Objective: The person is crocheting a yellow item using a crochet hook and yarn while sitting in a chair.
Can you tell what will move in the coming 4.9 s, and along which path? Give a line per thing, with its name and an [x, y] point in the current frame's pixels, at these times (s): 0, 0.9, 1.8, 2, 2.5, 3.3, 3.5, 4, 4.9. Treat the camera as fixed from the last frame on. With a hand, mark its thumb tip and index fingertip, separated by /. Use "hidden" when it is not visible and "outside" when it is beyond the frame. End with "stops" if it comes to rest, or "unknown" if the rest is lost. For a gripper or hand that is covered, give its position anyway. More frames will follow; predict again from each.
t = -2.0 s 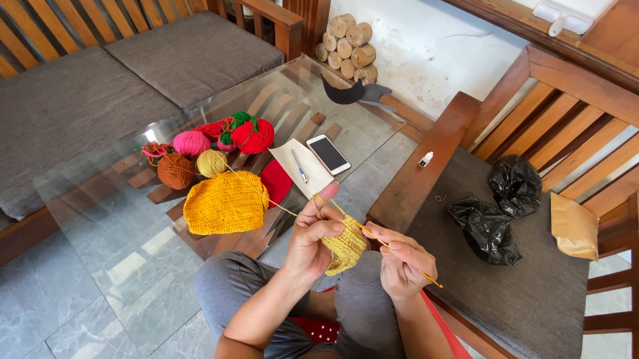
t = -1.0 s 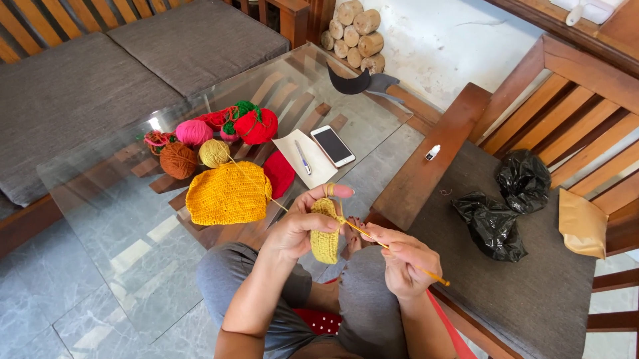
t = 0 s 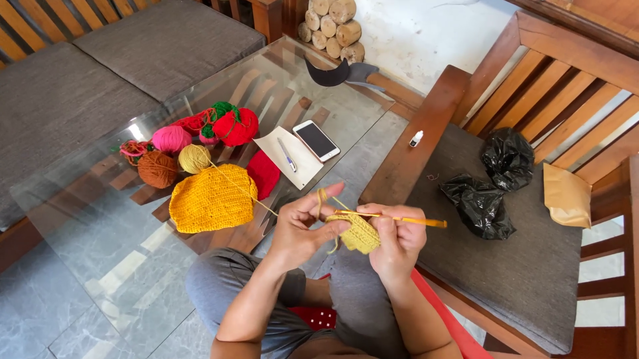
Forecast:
gold crochet hook: [389, 217] [393, 237] [384, 231] [391, 219] [400, 221] [373, 241] [376, 242] [383, 236] [397, 227]
small pale yellow crochet piece: [357, 232] [366, 240] [364, 238] [364, 240] [357, 239] [356, 227] [351, 238] [358, 234] [365, 243]
left hand: [350, 232]/[342, 186] [298, 227]/[320, 226] [356, 239]/[337, 180] [346, 227]/[337, 180] [340, 226]/[327, 179] [345, 221]/[324, 196] [340, 229]/[339, 188] [339, 212]/[322, 188] [351, 223]/[333, 187]
right hand: [384, 215]/[389, 215] [389, 238]/[395, 236] [380, 236]/[383, 236] [396, 218]/[395, 218] [406, 221]/[398, 222] [361, 236]/[365, 238] [365, 239]/[370, 241] [386, 238]/[387, 237] [401, 226]/[399, 226]

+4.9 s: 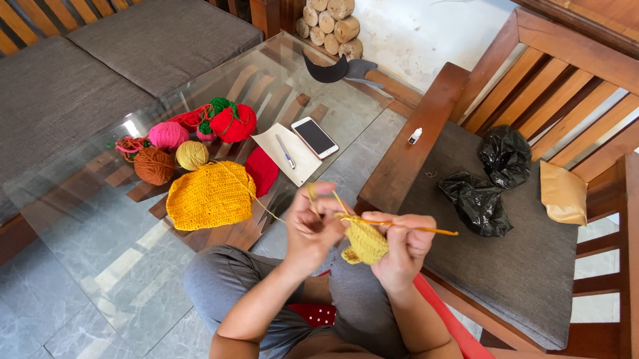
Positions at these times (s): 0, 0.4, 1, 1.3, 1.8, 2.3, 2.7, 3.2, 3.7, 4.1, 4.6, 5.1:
gold crochet hook: [397, 225] [392, 217] [383, 230] [372, 244] [396, 239] [395, 234] [378, 240] [379, 247] [380, 250] [385, 249] [377, 253] [387, 221]
small pale yellow crochet piece: [364, 241] [370, 247] [355, 247] [346, 267] [334, 238] [335, 229] [343, 233] [348, 246] [335, 240] [323, 236] [313, 238] [358, 242]
left hand: [351, 221]/[333, 185] [342, 211]/[339, 200] [352, 229]/[332, 176] [358, 249]/[335, 186] [334, 224]/[322, 178] [331, 213]/[326, 182] [353, 231]/[334, 180] [344, 228]/[328, 182] [331, 220]/[325, 188] [327, 217]/[332, 194] [317, 222]/[317, 203] [358, 229]/[346, 194]
right hand: [401, 224]/[399, 224] [398, 213]/[392, 214] [379, 232]/[381, 229] [363, 244]/[369, 250] [387, 237]/[386, 234] [392, 235]/[391, 231] [367, 237]/[371, 236] [369, 249]/[373, 247] [373, 250]/[376, 251] [385, 250]/[385, 249] [377, 257]/[377, 256] [391, 222]/[384, 222]

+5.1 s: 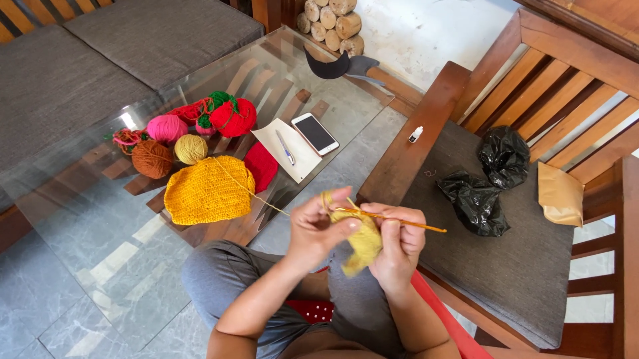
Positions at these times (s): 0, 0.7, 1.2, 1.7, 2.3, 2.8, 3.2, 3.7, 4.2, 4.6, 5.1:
gold crochet hook: [389, 219] [386, 213] [371, 237] [403, 222] [400, 226] [401, 234] [396, 246] [404, 232] [399, 223] [404, 222] [400, 228]
small pale yellow crochet piece: [360, 239] [358, 248] [352, 231] [356, 238] [344, 240] [343, 237] [355, 237] [348, 238] [361, 243] [359, 244] [356, 241]
left hand: [360, 227]/[349, 191] [312, 247]/[316, 165] [352, 232]/[309, 165] [353, 231]/[334, 171] [344, 229]/[333, 176] [342, 223]/[339, 185] [346, 215]/[345, 195] [349, 220]/[336, 178] [359, 229]/[348, 184] [348, 226]/[345, 186] [345, 223]/[343, 188]
right hand: [394, 220]/[386, 220] [390, 210]/[383, 211] [358, 229]/[362, 232] [408, 224]/[401, 224] [407, 227]/[401, 227] [397, 232]/[395, 231] [383, 239]/[382, 237] [401, 231]/[400, 227] [399, 222]/[396, 221] [408, 222]/[401, 220] [396, 225]/[394, 225]

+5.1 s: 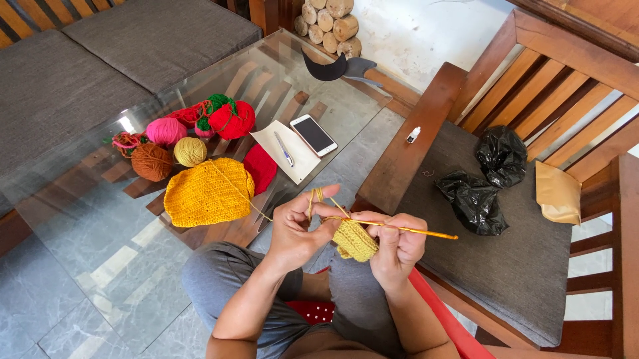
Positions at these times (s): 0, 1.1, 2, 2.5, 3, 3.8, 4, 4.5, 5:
gold crochet hook: [397, 227] [379, 245] [400, 236] [377, 248] [395, 248] [401, 218] [402, 222] [389, 235] [388, 238]
small pale yellow crochet piece: [354, 240] [353, 238] [359, 239] [357, 246] [344, 231] [366, 242] [366, 248] [359, 243] [361, 247]
left hand: [343, 222]/[340, 188] [348, 231]/[337, 180] [351, 227]/[335, 180] [364, 238]/[345, 183] [348, 222]/[334, 182] [350, 217]/[346, 204] [331, 193]/[321, 198] [360, 237]/[319, 169] [358, 238]/[357, 195]
right hand: [394, 224]/[392, 225] [361, 240]/[368, 240] [391, 236]/[391, 235] [361, 244]/[369, 246] [387, 243]/[391, 239] [404, 219]/[398, 219] [404, 220]/[398, 221] [382, 234]/[385, 233] [375, 237]/[379, 231]

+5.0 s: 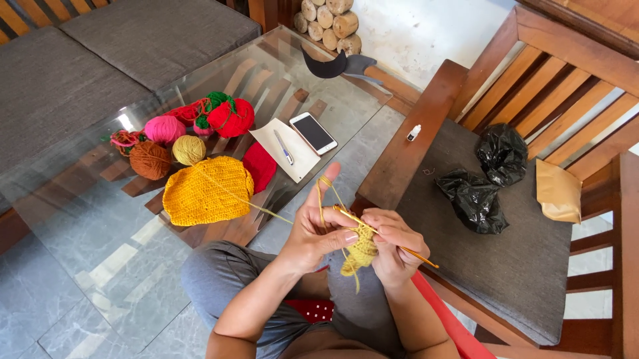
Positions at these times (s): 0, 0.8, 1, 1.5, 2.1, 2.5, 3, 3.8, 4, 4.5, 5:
gold crochet hook: [387, 237] [395, 241] [395, 241] [391, 238] [388, 233] [402, 216] [406, 222] [406, 241] [407, 247] [377, 238] [405, 235]
small pale yellow crochet piece: [359, 247] [331, 227] [328, 226] [321, 231] [364, 242] [360, 240] stops
left hand: [357, 238]/[356, 194] [330, 217]/[324, 166] [339, 226]/[326, 164] [328, 220]/[331, 174] [357, 234]/[348, 188] [351, 228]/[343, 181] [348, 224]/[344, 186] [351, 225]/[351, 198] [352, 224]/[350, 201] [357, 233]/[343, 183] [347, 213]/[341, 190]
right hand: [375, 237]/[378, 231] [386, 240]/[391, 237] [385, 239]/[390, 237] [386, 238]/[386, 234] [385, 236]/[387, 235] [412, 218]/[404, 217] [414, 225]/[404, 224] [401, 235]/[391, 241] [399, 241]/[396, 241] [362, 236]/[365, 234] [398, 232]/[397, 233]

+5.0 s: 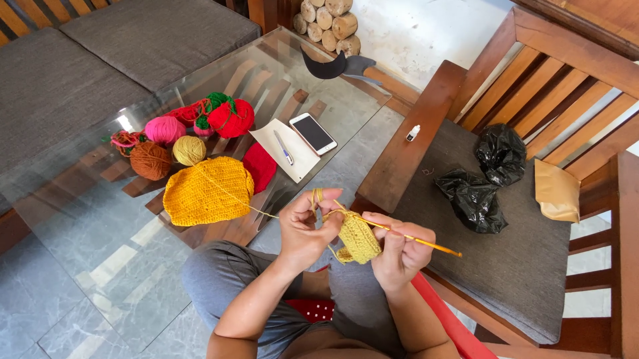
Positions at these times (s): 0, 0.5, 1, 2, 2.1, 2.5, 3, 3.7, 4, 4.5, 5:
gold crochet hook: [404, 235] [404, 220] [388, 199] [395, 227] [394, 231] [392, 220] [362, 233] [382, 239] [388, 236] [381, 240] [381, 215]
small pale yellow crochet piece: [357, 238] [366, 246] [361, 236] [341, 223] [337, 221] [341, 218] [342, 232] [332, 225] [325, 226] [317, 234] [349, 237]
left hand: [346, 214]/[341, 191] [354, 223]/[351, 208] [283, 203]/[305, 205] [340, 222]/[299, 159] [337, 218]/[296, 159] [339, 216]/[307, 165] [347, 223]/[316, 167] [329, 210]/[309, 165] [323, 207]/[317, 169] [320, 218]/[324, 175] [361, 225]/[326, 175]
right hand: [397, 232]/[396, 233] [400, 217]/[398, 219] [387, 197]/[383, 199] [380, 224]/[379, 221] [381, 225]/[380, 222] [385, 220]/[383, 215] [346, 225]/[350, 229] [369, 236]/[372, 233] [376, 233]/[382, 231] [369, 237]/[373, 236] [371, 214]/[369, 211]

